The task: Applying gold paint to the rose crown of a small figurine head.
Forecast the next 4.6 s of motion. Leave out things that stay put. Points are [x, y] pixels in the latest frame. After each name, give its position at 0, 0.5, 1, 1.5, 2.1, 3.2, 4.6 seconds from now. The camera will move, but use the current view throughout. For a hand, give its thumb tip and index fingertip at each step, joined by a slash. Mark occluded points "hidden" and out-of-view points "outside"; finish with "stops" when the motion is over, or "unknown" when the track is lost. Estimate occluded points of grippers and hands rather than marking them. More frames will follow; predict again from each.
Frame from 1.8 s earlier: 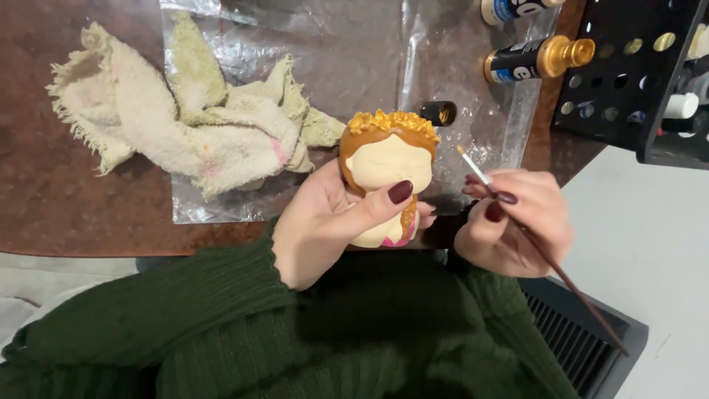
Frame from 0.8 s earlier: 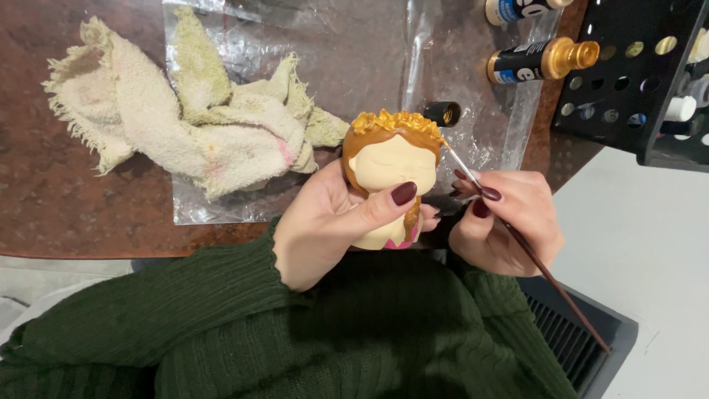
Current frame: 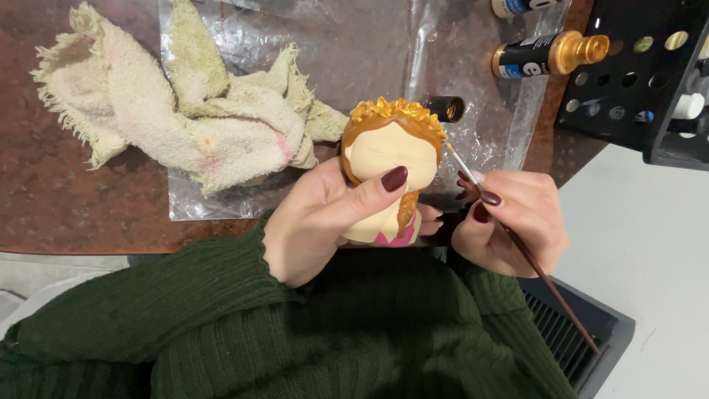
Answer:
thin brown paintbrush: [523, 247] [513, 242] [517, 241] [516, 243] [517, 245] [517, 243] [562, 235]
right hand: [483, 194]/[498, 196] [477, 198]/[490, 192] [479, 197]/[491, 193] [477, 198]/[492, 192] [476, 200]/[490, 195] [479, 199]/[490, 196] [515, 206]/[526, 193]

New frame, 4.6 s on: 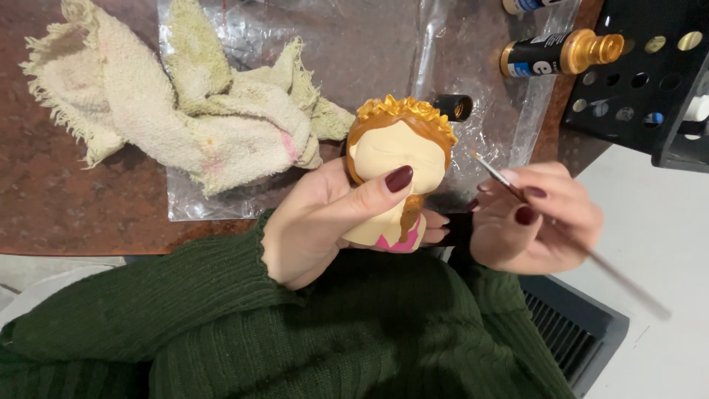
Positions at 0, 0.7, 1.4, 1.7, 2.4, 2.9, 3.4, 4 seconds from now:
thin brown paintbrush: [568, 235] [551, 222] [550, 220] [551, 221] [554, 227] [588, 225] [559, 156] [635, 173]
left hand: [399, 174]/[430, 172] [399, 174]/[429, 173] [399, 174]/[430, 173] [399, 174]/[431, 173] [399, 176]/[429, 176] [384, 187]/[420, 180] [374, 173]/[406, 192] [364, 153]/[408, 174]
right hand: [520, 205]/[531, 192] [519, 197]/[528, 184] [518, 197]/[528, 184] [518, 196]/[528, 184] [522, 199]/[533, 186] [560, 197]/[570, 184] [503, 109]/[514, 113] [551, 136]/[562, 128]

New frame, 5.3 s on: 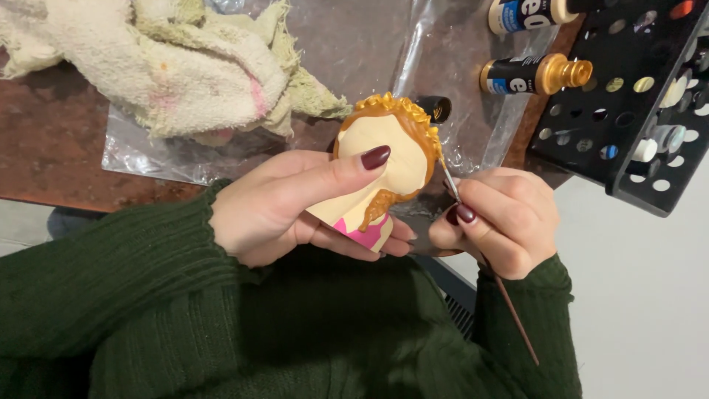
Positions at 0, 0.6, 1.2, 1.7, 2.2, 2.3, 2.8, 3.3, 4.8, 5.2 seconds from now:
girl figurine pot with gold crown and pink top: [379, 170] [375, 169] [375, 170] [375, 171] [374, 171] [375, 171] [372, 169] [356, 172] [374, 191] [371, 193]
thin brown paintbrush: [489, 260] [485, 259] [490, 264] [491, 263] [487, 263] [490, 265] [490, 261] [586, 157] [559, 212] [551, 215]
left hand: [364, 156]/[395, 198] [359, 157]/[393, 198] [358, 160]/[393, 197] [357, 159]/[393, 200] [358, 157]/[392, 206] [358, 157]/[392, 206] [355, 156]/[393, 201] [328, 165]/[378, 196] [314, 147]/[414, 204] [310, 163]/[393, 205]
right hand: [422, 214]/[477, 219] [431, 201]/[473, 215] [437, 202]/[476, 215] [438, 202]/[477, 216] [437, 199]/[476, 216] [438, 200]/[477, 217] [442, 200]/[480, 219] [514, 133]/[517, 131] [525, 197]/[542, 196] [507, 189]/[529, 191]

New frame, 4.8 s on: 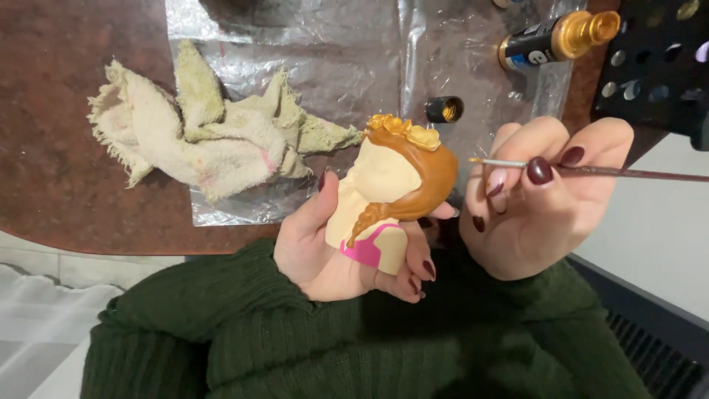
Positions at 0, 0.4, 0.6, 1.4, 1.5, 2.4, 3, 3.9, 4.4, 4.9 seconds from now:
thin brown paintbrush: [590, 171] [573, 177] [564, 178] [555, 176] [555, 176] [556, 175] [556, 171] [557, 168] [555, 186] [556, 185]
left hand: [330, 165]/[434, 192] [330, 179]/[419, 196] [328, 180]/[421, 193] [334, 185]/[414, 193] [336, 186]/[420, 193] [332, 186]/[412, 184] [329, 185]/[421, 188] [319, 182]/[411, 194] [322, 184]/[405, 188] [323, 184]/[411, 195]
right hand: [543, 162]/[569, 155] [512, 161]/[547, 156] [505, 162]/[537, 161] [498, 157]/[527, 161] [501, 158]/[529, 160] [499, 160]/[527, 161] [503, 158]/[532, 150] [502, 155]/[526, 153] [501, 168]/[532, 164] [504, 167]/[531, 165]

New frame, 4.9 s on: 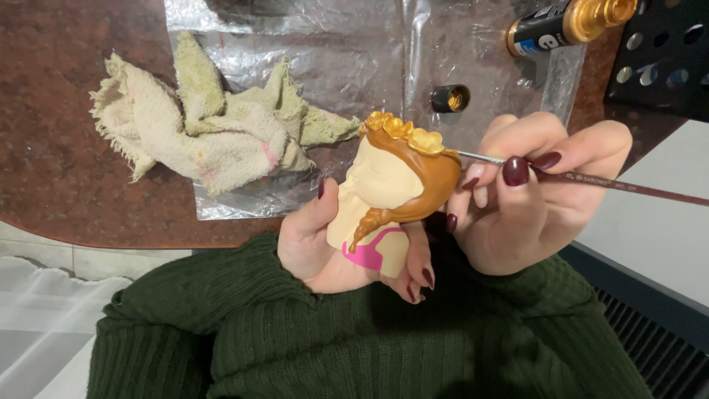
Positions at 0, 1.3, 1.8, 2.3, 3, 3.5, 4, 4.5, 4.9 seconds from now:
girl figurine pot with gold crown and pink top: [392, 190] [387, 196] [387, 201] [388, 202] [391, 207] [376, 196] [375, 187] [380, 200] [379, 202]
thin brown paintbrush: [579, 177] [579, 165] [576, 164] [577, 161] [583, 161] [619, 117] [563, 117] [612, 119] [610, 159]
left hand: [326, 177]/[419, 187] [321, 174]/[417, 192] [318, 180]/[427, 203] [320, 185]/[427, 205] [323, 195]/[429, 218] [391, 271]/[384, 158] [388, 259]/[384, 155] [374, 256]/[407, 185] [373, 258]/[412, 190]
right hand: [520, 157]/[552, 155] [531, 155]/[551, 151] [516, 158]/[543, 147] [518, 158]/[546, 146] [545, 149]/[566, 136] [518, 86]/[519, 87] [481, 91]/[488, 87] [544, 100]/[549, 96] [561, 164]/[586, 145]

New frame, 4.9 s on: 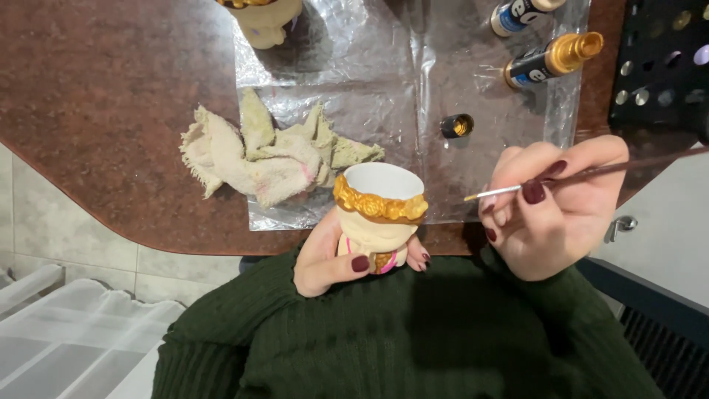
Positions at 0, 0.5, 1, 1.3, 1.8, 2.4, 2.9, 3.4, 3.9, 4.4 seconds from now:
girl figurine pot with gold crown and pink top: [378, 217] [395, 233] [397, 235] stops
thin brown paintbrush: [587, 174] [592, 216] [584, 137] [579, 131] [582, 148] [574, 174] [576, 202] [571, 210] stops
left hand: [366, 264]/[412, 208] [369, 264]/[415, 241] [361, 244]/[415, 246] [358, 243]/[413, 246] [358, 245]/[411, 249] stops
right hand: [539, 180]/[566, 162] [531, 213]/[588, 194] [481, 203]/[519, 168] [465, 207]/[499, 175] [466, 212]/[500, 180] [466, 220]/[504, 217] [465, 224]/[513, 219] [464, 226]/[514, 230] [461, 226]/[511, 224] [456, 231]/[517, 229]

